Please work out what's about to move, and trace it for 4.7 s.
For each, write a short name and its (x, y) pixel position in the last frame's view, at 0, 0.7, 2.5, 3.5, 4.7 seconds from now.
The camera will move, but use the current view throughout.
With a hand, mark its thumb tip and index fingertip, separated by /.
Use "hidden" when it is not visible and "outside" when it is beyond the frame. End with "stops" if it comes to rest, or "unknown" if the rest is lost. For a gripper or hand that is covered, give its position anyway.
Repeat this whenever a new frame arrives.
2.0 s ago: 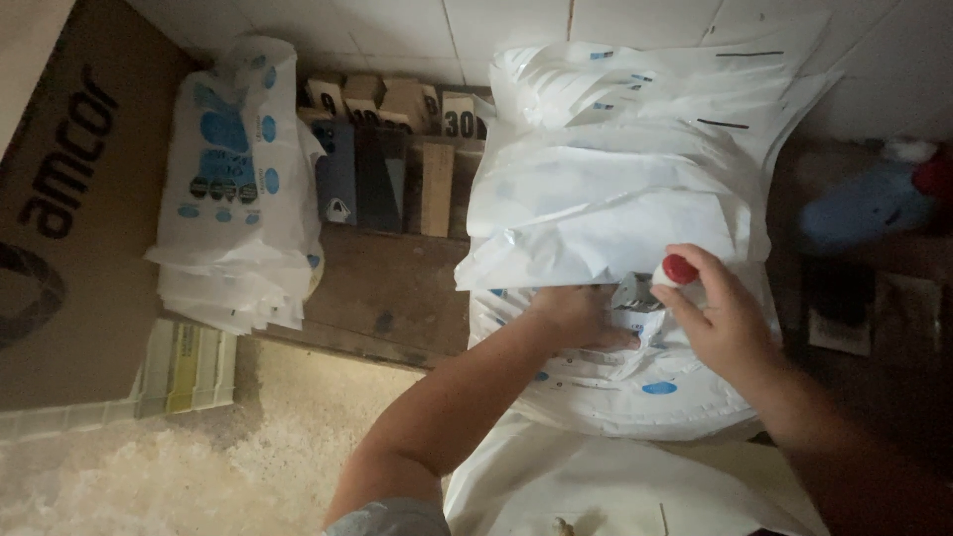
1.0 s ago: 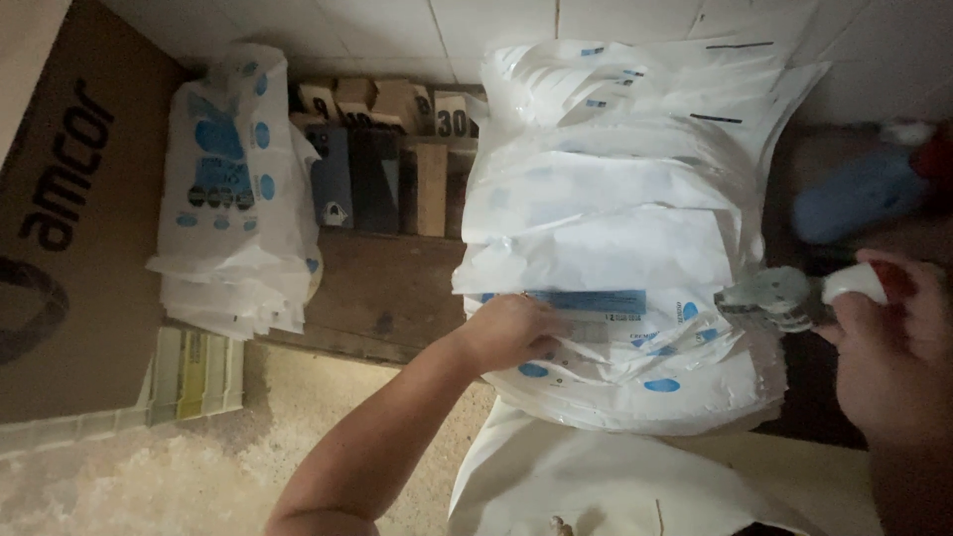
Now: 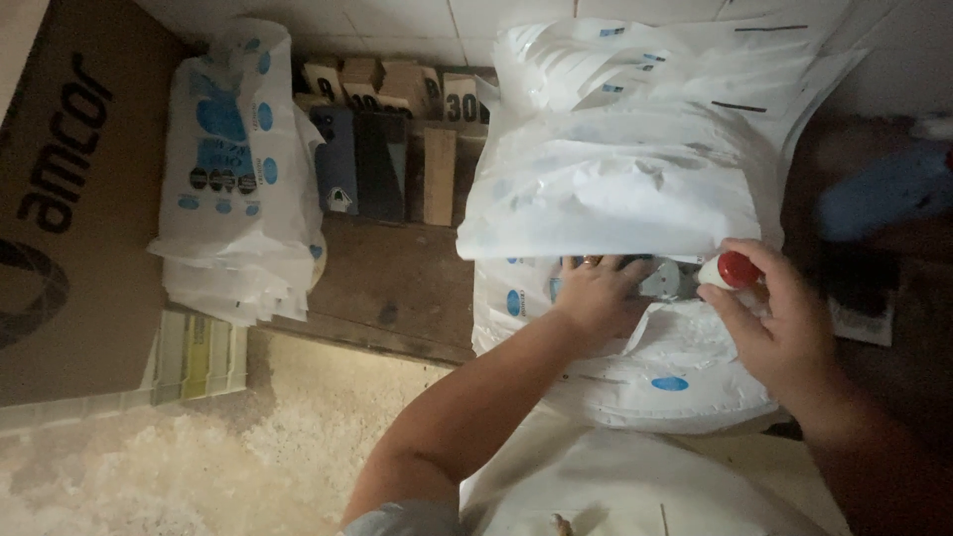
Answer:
date stamp with red and white handle: (694, 277) (693, 265) (767, 310) (722, 207) (723, 219)
left hand: (649, 309)/(649, 264) (663, 333)/(639, 267) (577, 208)/(564, 208) (588, 306)/(613, 268) (807, 261)/(821, 191)
right hand: (707, 295)/(724, 252) (715, 271)/(727, 231) (798, 322)/(826, 275) (736, 206)/(755, 175) (744, 208)/(758, 185)

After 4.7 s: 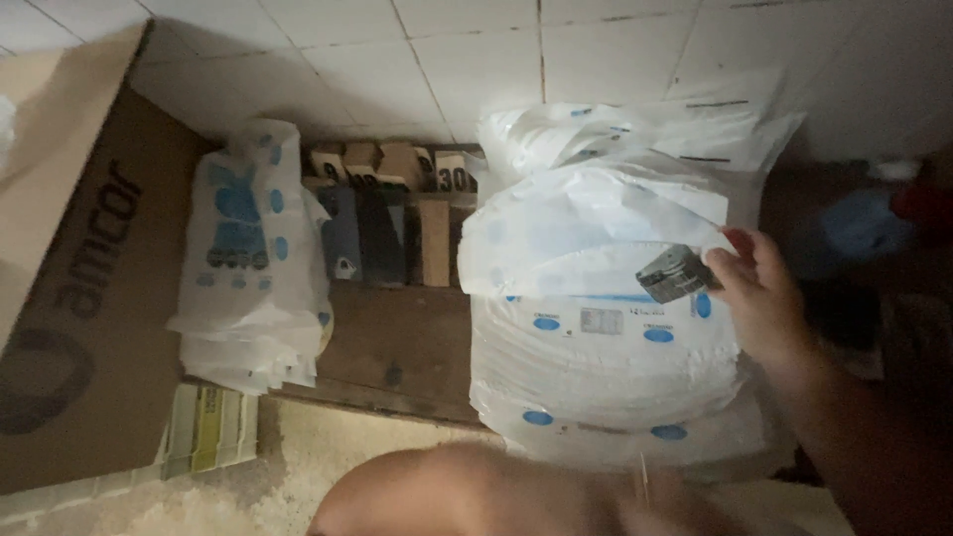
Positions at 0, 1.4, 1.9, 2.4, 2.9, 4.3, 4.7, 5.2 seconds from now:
date stamp with red and white handle: (697, 268) (877, 296) (679, 305) (723, 270) (643, 314) (658, 295) (915, 285) (873, 291)
left hand: (759, 310)/(757, 249) (580, 304)/(580, 300) (576, 279)/(574, 255) (568, 338)/(575, 323) (570, 281)/(565, 275) (582, 352)/(591, 323) (556, 346)/(559, 342) (563, 278)/(558, 275)
right hand: (713, 257)/(724, 235) (887, 308)/(910, 266) (679, 314)/(692, 273) (735, 275)/(755, 238) (651, 321)/(656, 283) (663, 293)/(672, 259) (928, 296)/outside (883, 304)/(904, 265)

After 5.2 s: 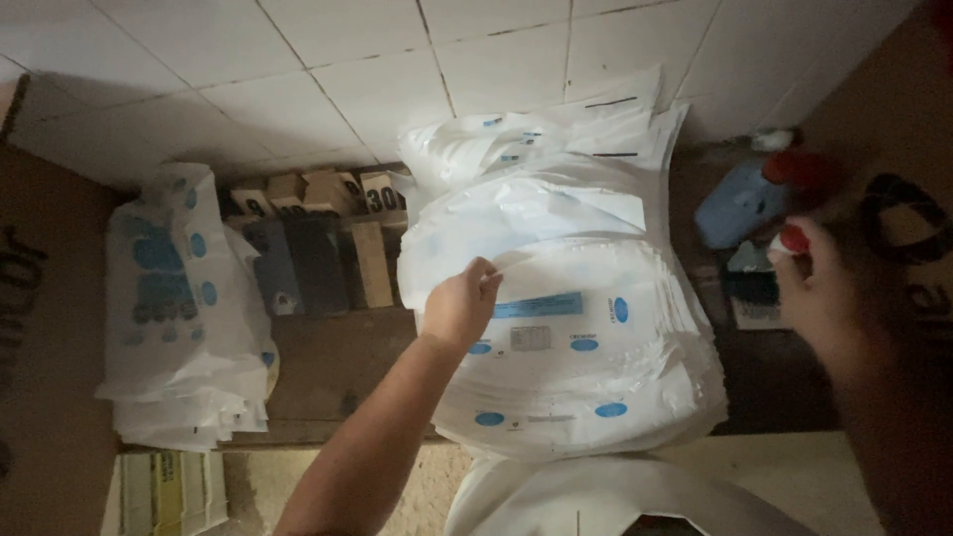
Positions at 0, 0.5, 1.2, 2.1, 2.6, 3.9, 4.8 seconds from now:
date stamp with red and white handle: (770, 250) (726, 274) (630, 264) (571, 311) (613, 264) (771, 255) (654, 267)
left hand: (497, 278)/(493, 276) (513, 362)/(515, 295) (487, 338)/(491, 331) (477, 277)/(475, 265) (481, 365)/(498, 340) (504, 380)/(515, 304) (491, 324)/(489, 318)
right hand: (779, 261)/(790, 224) (740, 283)/(760, 242) (643, 267)/(653, 228) (579, 325)/(578, 290) (624, 267)/(633, 234) (776, 262)/(796, 234) (671, 270)/(678, 231)

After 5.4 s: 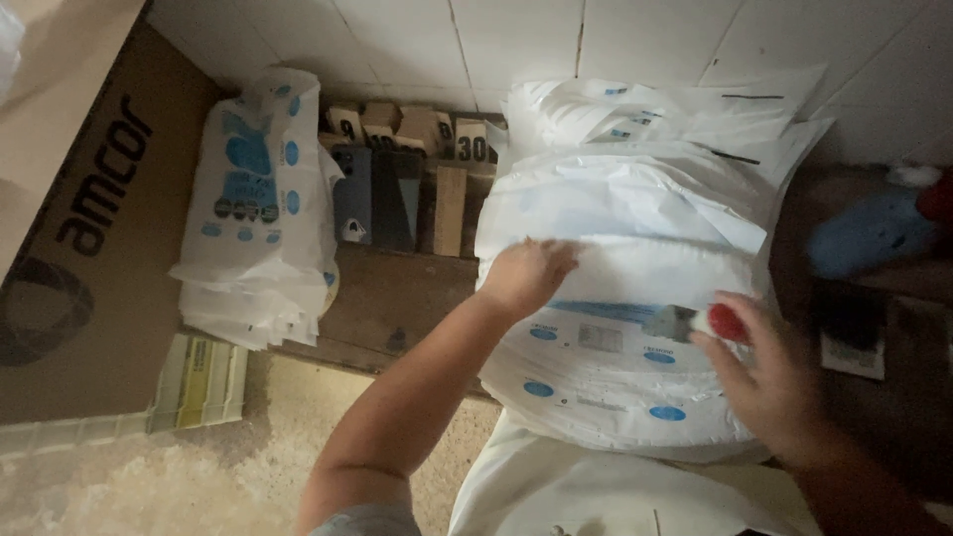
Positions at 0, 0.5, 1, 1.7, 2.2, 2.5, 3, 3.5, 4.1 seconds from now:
date stamp with red and white handle: (694, 323) (705, 291) (919, 303) (925, 287) (648, 336) (741, 291) (650, 346) (909, 289) (885, 299)
left hand: (572, 264)/(576, 251) (548, 363)/(565, 342) (575, 298)/(567, 301) (587, 375)/(600, 288) (553, 373)/(567, 347) (557, 327)/(557, 325) (583, 323)/(582, 318) (576, 372)/(578, 365) (592, 344)/(581, 340)
right hand: (701, 342)/(717, 304) (718, 293)/(727, 265) (937, 311)/outside (931, 298)/outside (657, 338)/(663, 305) (764, 296)/(781, 262) (657, 356)/(662, 323) (928, 305)/outside (902, 315)/(922, 277)

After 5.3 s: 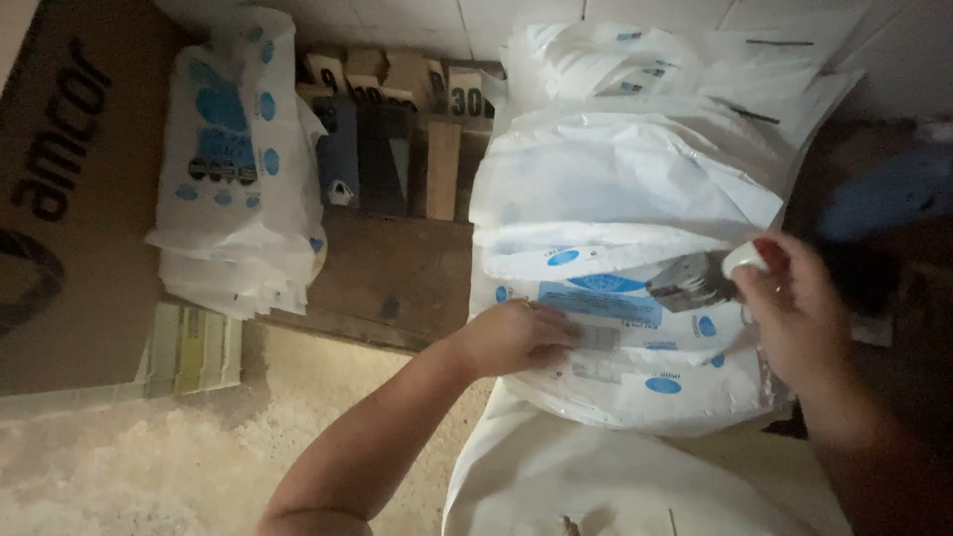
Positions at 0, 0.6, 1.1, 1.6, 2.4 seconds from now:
date stamp with red and white handle: (719, 272) outside (917, 260) (742, 303) outside
left hand: (563, 357)/(577, 344) (594, 256)/(586, 250) (614, 265)/(598, 183) (629, 337)/(629, 242) (601, 353)/(606, 308)
right hand: (741, 273)/(754, 242) outside (926, 271)/outside (775, 311)/(780, 279) outside

